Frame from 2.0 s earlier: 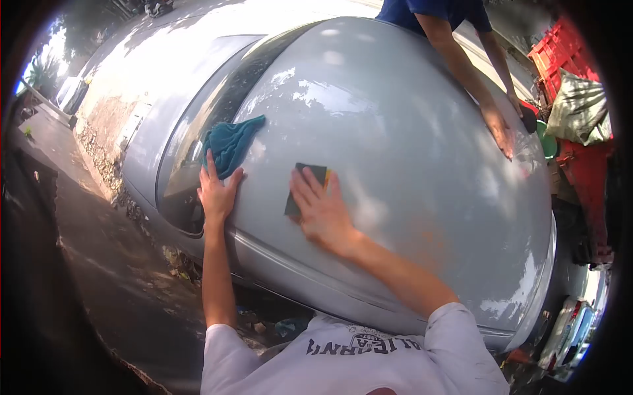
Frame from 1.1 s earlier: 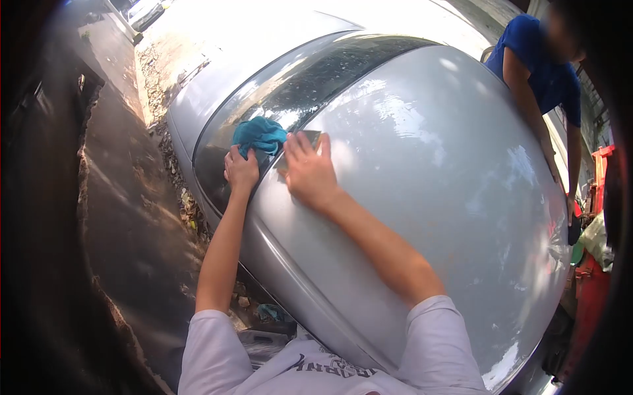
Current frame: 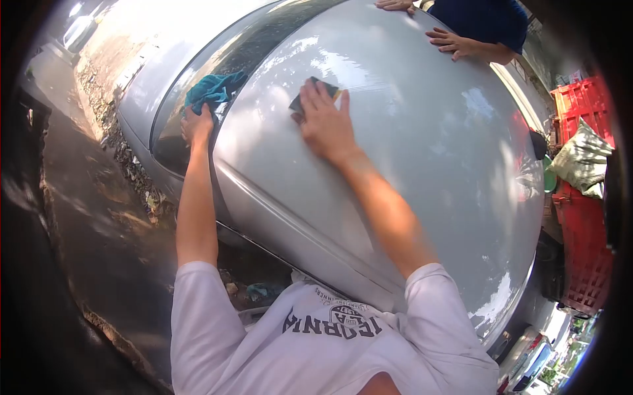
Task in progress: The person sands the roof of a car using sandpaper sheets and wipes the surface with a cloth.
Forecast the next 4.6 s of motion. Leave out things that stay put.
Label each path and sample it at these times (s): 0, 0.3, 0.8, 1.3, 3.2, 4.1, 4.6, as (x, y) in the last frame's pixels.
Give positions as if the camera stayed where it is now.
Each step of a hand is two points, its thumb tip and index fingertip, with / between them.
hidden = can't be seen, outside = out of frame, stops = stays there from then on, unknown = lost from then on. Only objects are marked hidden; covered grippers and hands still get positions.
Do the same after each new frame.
teal cloth: (212, 90) (212, 91) (207, 89) (219, 80) hidden (252, 122) (252, 122)
dark sandpaper sheet with yellow edge: (314, 97) (394, 98) (504, 278) (485, 316) hidden (442, 148) (321, 80)
left hand: (205, 103)/(189, 105) (202, 103)/(185, 105) (198, 99)/(181, 105) (214, 88)/(194, 80) unknown
right hand: (295, 116)/(306, 89) (367, 101)/(389, 88) (504, 253)/(507, 258) (473, 302)/(485, 304) unknown

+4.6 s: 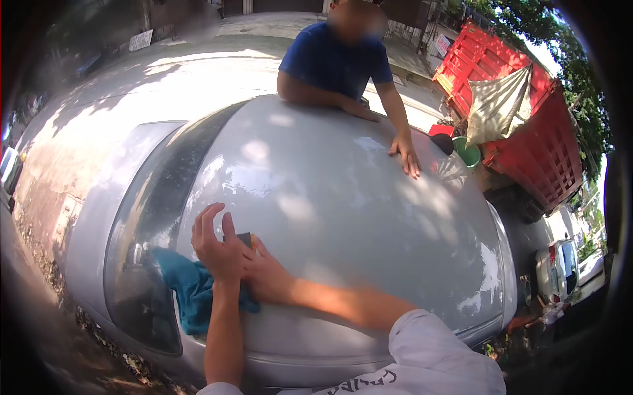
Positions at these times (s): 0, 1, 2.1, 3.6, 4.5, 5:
teal cloth: (194, 288) (194, 288) (405, 271) (319, 276) (288, 228) (276, 231)
dark sandpaper sheet with yellow edge: (245, 245) (245, 215) (468, 266) (435, 260) stops
left hand: (226, 216)/(221, 207) (176, 211)/(169, 206) (462, 258)/(451, 265) (306, 280)/(324, 251) (311, 249)/(276, 224) (273, 209)/(279, 190)
right hand: (241, 267)/(231, 240) (237, 244)/(235, 215) (459, 270)/(468, 257) (390, 255)/(395, 243) (324, 249)/(325, 222) (316, 274)/(325, 258)

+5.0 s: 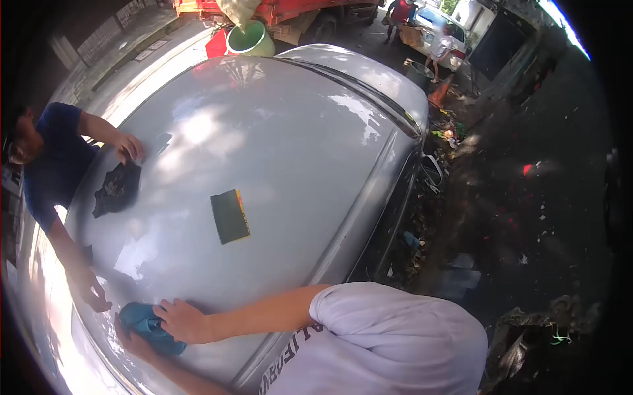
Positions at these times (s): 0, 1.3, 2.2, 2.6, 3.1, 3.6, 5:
teal cloth: (148, 326) (152, 338) (140, 331) (183, 316) (235, 290) (308, 150) (156, 392)
dark sandpaper sheet with yellow edge: (229, 216) (229, 216) (229, 216) (225, 213) (349, 127) (368, 123) (136, 253)
left hand: (127, 328)/(116, 315) (130, 338)/(125, 327) (127, 338)/(124, 328) (133, 330)/(131, 323) (235, 295)/(211, 278) (321, 152)/(313, 146) outside
right hand: (176, 338)/(169, 322) (204, 358)/(176, 333) (166, 371)/(136, 354) (211, 269)/(194, 243) (337, 130)/(349, 118) (362, 122)/(372, 112) (120, 309)/(105, 288)

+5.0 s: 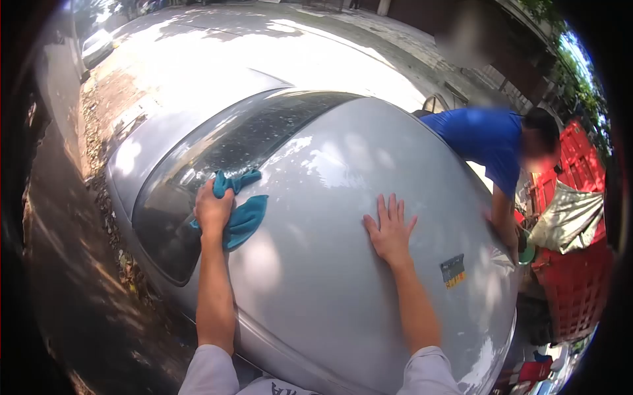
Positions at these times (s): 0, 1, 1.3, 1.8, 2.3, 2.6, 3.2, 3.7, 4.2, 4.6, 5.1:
teal cloth: (237, 209) (452, 353) stops
dark sandpaper sheet with yellow edge: (453, 271) (461, 376) (479, 379) (461, 389) (461, 387) (462, 386) (456, 385) (454, 381) (444, 379) (439, 380) (444, 376)
left hand: (228, 189)/(213, 179) (458, 377)/(480, 360) (457, 371)/(463, 362) (443, 368)/(446, 364) (436, 368)/(442, 364) (437, 372)/(446, 370) (442, 371)/(448, 365) (440, 374)/(449, 367) (438, 371)/(443, 366) (438, 371)/(443, 366) (442, 368)/(439, 360)
right hand: (376, 217)/(394, 197) (446, 384)/(448, 375) (458, 382)/(475, 371) (452, 384)/(466, 374) (457, 381)/(461, 380) (452, 382)/(462, 379) (446, 380)/(452, 377) (447, 380)/(455, 375) (448, 376)/(448, 380) (447, 376)/(450, 374) (458, 375)/(456, 377)

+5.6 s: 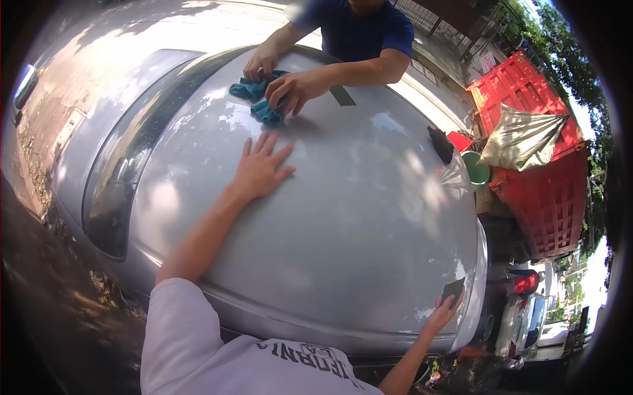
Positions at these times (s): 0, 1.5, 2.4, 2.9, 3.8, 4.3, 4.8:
dark sandpaper sheet with yellow edge: (453, 293) (217, 166) (191, 105) (221, 98) (443, 303) (398, 285) (329, 211)
left hand: (291, 172)/(289, 149) (180, 129)/(165, 123) (137, 140)/(139, 133) (141, 141)/(143, 135) (195, 141)/(182, 128) (326, 197)/(322, 171) (164, 153)/(147, 148)
right hand: (448, 294)/(455, 285) (211, 175)/(219, 147) (173, 121)/(182, 106) (191, 121)/(203, 101) (439, 294)/(448, 291) (385, 299)/(397, 280) (311, 234)/(325, 205)

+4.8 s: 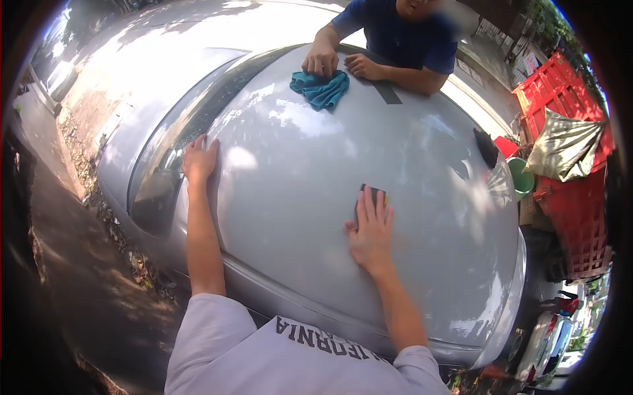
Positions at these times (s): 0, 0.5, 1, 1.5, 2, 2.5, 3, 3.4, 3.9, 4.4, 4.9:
dark sandpaper sheet with yellow edge: (372, 201) (271, 97) (246, 95) (253, 113) (370, 172) (475, 310) (475, 306) (475, 305) (476, 304) (472, 302) (256, 127)
left hand: (216, 141)/(200, 136) (203, 137)/(196, 134) (203, 136)/(196, 134) (203, 135)/(196, 134) (203, 134)/(196, 133) (303, 148)/(293, 126) (453, 175)/(438, 155) (424, 167)/(408, 152) (437, 188)/(410, 184) (283, 132)/(282, 127) (206, 133)/(196, 132)
right hand: (353, 223)/(369, 196) (246, 120)/(256, 100) (230, 104)/(239, 90) (242, 124)/(253, 105) (349, 189)/(362, 168) (473, 302)/(482, 300) (473, 302)/(481, 302) unknown

